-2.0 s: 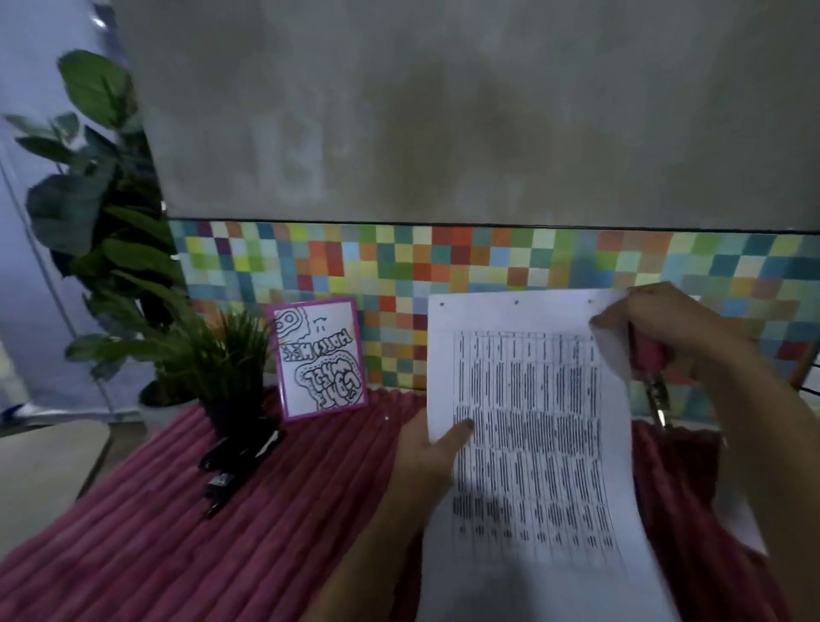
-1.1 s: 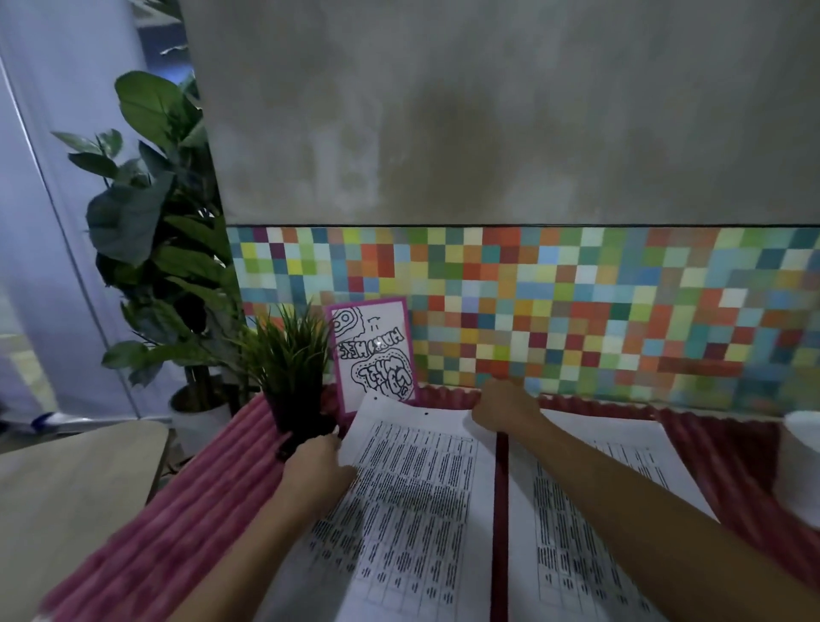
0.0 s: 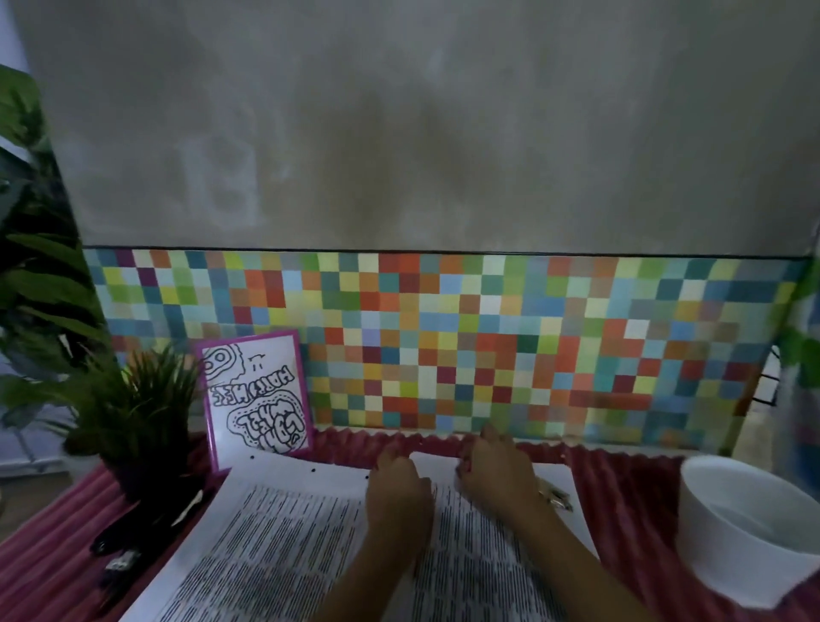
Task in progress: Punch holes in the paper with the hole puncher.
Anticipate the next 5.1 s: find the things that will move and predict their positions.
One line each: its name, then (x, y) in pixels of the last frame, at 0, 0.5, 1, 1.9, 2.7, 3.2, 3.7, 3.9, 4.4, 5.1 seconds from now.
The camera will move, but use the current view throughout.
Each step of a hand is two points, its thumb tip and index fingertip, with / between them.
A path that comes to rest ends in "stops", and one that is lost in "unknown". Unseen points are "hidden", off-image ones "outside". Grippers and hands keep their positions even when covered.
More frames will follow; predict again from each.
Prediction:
pink-handled hole puncher: (548, 492) (549, 490) (484, 424) (466, 417) (470, 416) (482, 390) (469, 397) (466, 400) (463, 404) (462, 409)
printed paper sheet: (487, 564) (478, 592) (481, 589) (483, 595) (508, 592) (503, 590) (493, 593) (493, 596) stops
left hand: (432, 476)/(415, 471) (420, 467)/(420, 464) (417, 452)/(422, 441) (421, 447)/(424, 465) (453, 467)/(449, 445) (434, 456)/(443, 453) (436, 457)/(447, 459) (438, 458)/(448, 469) (439, 455)/(449, 447) (432, 454)/(441, 475)
right hand: (459, 462)/(466, 456) (462, 455)/(464, 446) (459, 437)/(454, 424) (432, 431)/(416, 418) (464, 420)/(460, 435) (473, 362)/(480, 334) (477, 354)/(466, 350) (472, 354)/(459, 353) (474, 351)/(459, 364) (466, 373)/(451, 360)

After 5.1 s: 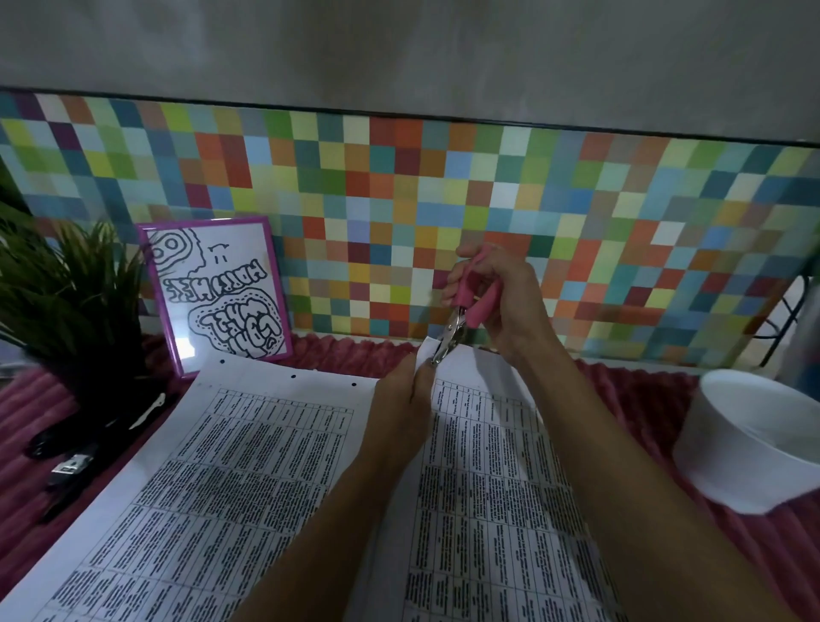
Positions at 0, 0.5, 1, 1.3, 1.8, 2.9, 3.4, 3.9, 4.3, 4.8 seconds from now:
pink-handled hole puncher: (465, 313) (479, 318) (531, 326) (531, 328) (533, 328) (523, 324) (602, 330) (592, 334) (585, 334) (583, 333)
printed paper sheet: (487, 503) (494, 508) (499, 501) (497, 503) (497, 501) (494, 500) (501, 494) (496, 497) stops
left hand: (426, 362)/(435, 384) (430, 364)/(434, 393) (427, 360)/(434, 391) (429, 359)/(435, 389) (428, 359)/(436, 390) (504, 366)/(485, 366) (498, 368)/(493, 366) (494, 368)/(481, 369) (490, 369)/(474, 368) (483, 370)/(476, 373)
right hand: (474, 270)/(455, 256) (494, 289)/(470, 266) (539, 270)/(529, 272) (539, 271)/(527, 274) (543, 274)/(536, 283) (511, 263)/(500, 277) (615, 275)/(595, 278) (599, 281)/(579, 282) (585, 283)/(567, 283) (582, 282)/(569, 287)

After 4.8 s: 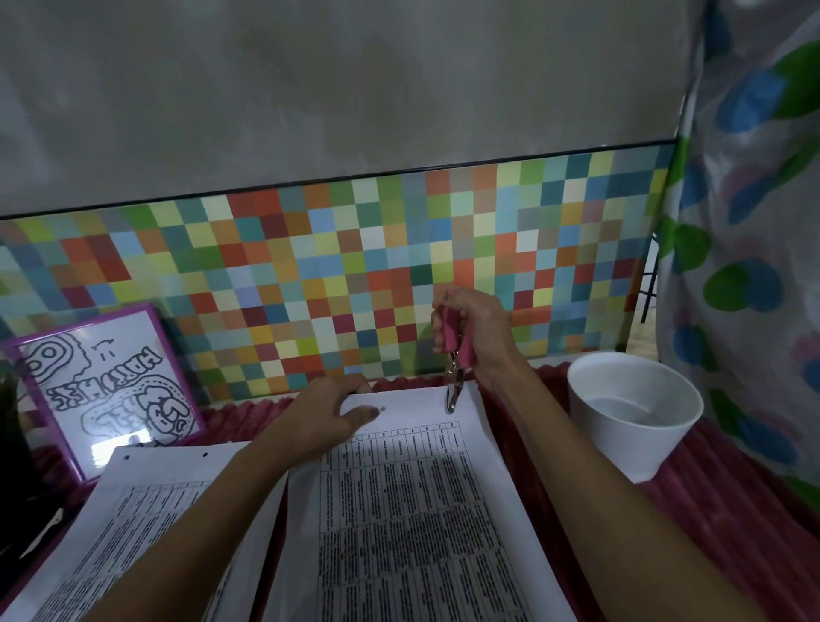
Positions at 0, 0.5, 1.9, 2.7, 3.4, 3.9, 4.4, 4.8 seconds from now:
pink-handled hole puncher: (456, 351) (462, 352) (461, 358) (472, 342) (514, 366) (436, 303) hidden hidden
printed paper sheet: (405, 532) (412, 532) (411, 539) (411, 533) (390, 494) (167, 507) outside outside
left hand: (383, 405)/(373, 410) (451, 385)/(446, 388) (446, 404)/(442, 409) (435, 394)/(431, 393) (331, 406)/(274, 379) (149, 503)/(160, 485) outside outside
right hand: (444, 305)/(435, 312) (459, 296)/(446, 307) (458, 307)/(448, 318) (467, 305)/(442, 290) (435, 337)/(445, 348) (364, 278)/(371, 280) (275, 417)/(268, 404) (276, 421)/(275, 425)

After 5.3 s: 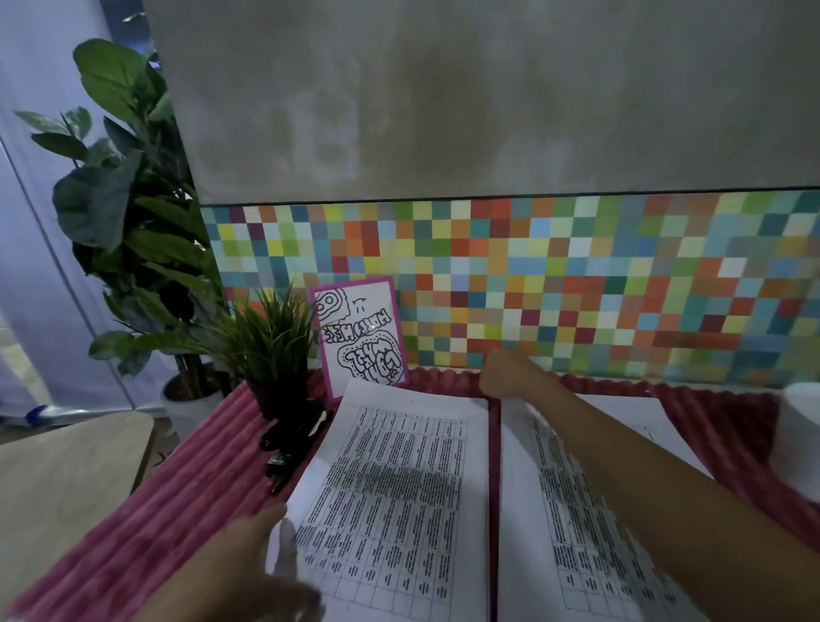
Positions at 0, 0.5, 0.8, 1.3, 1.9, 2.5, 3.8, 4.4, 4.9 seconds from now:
pink-handled hole puncher: hidden (649, 383) (658, 414) (646, 414) (632, 413) (637, 417) (564, 375) (566, 371) (575, 359)
printed paper sheet: (391, 498) (413, 474) stops
printed paper sheet: (570, 513) (570, 513) (570, 513) (570, 502) (579, 510) (578, 508) (590, 505) stops
left hand: (324, 579)/(309, 521) (420, 475)/(396, 402) (532, 404)/(503, 389) (520, 406)/(511, 408) (512, 399)/(505, 394) (510, 406)/(516, 406) (516, 389)/(514, 380) (521, 386)/(516, 372) (523, 386)/(522, 371)

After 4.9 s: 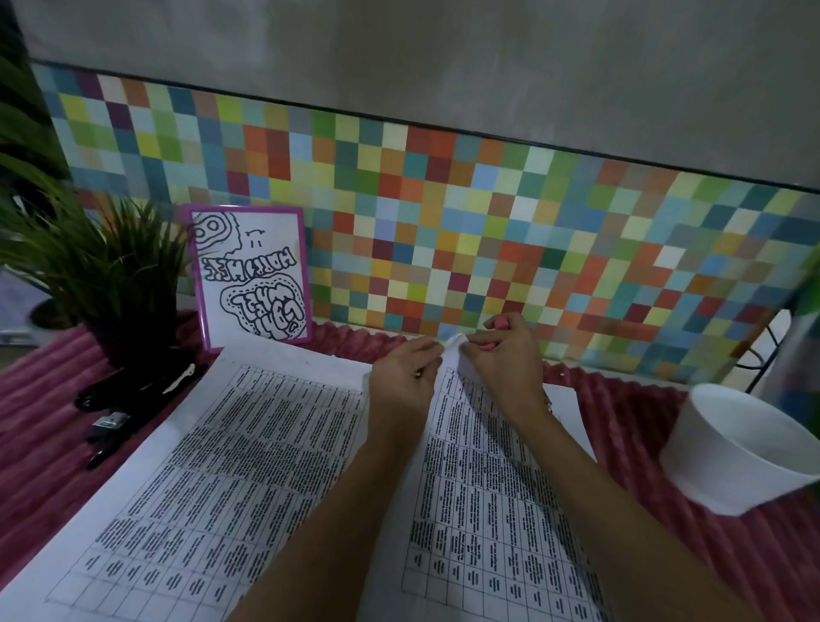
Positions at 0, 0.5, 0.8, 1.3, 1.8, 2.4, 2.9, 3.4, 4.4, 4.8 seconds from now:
pink-handled hole puncher: (497, 333) (496, 332) (496, 331) (497, 329) hidden hidden hidden hidden (490, 294) (478, 295)
left hand: (436, 358)/(437, 340) (432, 356)/(435, 356) (438, 362)/(440, 361) (440, 358)/(436, 360) (444, 364)/(447, 350) (453, 361)/(454, 357) (454, 364)/(456, 348) (447, 352)/(459, 344) (451, 353)/(461, 356) (451, 355)/(459, 365)
right hand: (464, 342)/(465, 342) (461, 346)/(464, 348) (462, 342)/(465, 346) (462, 345)/(461, 330) (460, 341)/(464, 331) (476, 337)/(473, 341) (467, 329)/(475, 340) (468, 331)/(462, 328) (505, 244)/(494, 244) (486, 240)/(473, 245)

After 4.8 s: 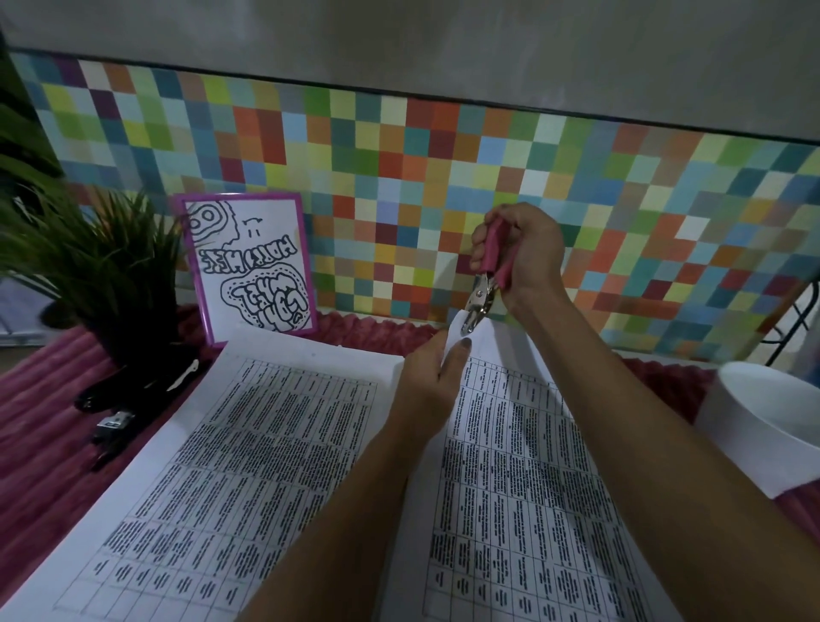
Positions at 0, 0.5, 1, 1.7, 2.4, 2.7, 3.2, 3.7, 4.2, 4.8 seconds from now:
pink-handled hole puncher: (488, 277) (494, 276) (529, 293) (560, 301) (569, 303) (561, 309) (623, 313) (623, 317) (620, 317) (630, 312)
left hand: (462, 341)/(470, 351) (462, 341)/(467, 357) (459, 338)/(458, 366) (461, 341)/(476, 359) (481, 359)/(481, 344) (478, 360)/(479, 352) (476, 358)/(481, 345) (475, 359)/(478, 345) (472, 360)/(476, 349) (471, 356)/(477, 330)
right hand: (496, 218)/(482, 224) (501, 219)/(495, 229) (524, 238)/(517, 237) (563, 246)/(553, 249) (581, 252)/(578, 254) (557, 261)/(540, 252) (633, 256)/(618, 256) (633, 265)/(616, 266) (628, 277)/(593, 258) (654, 284)/(631, 255)

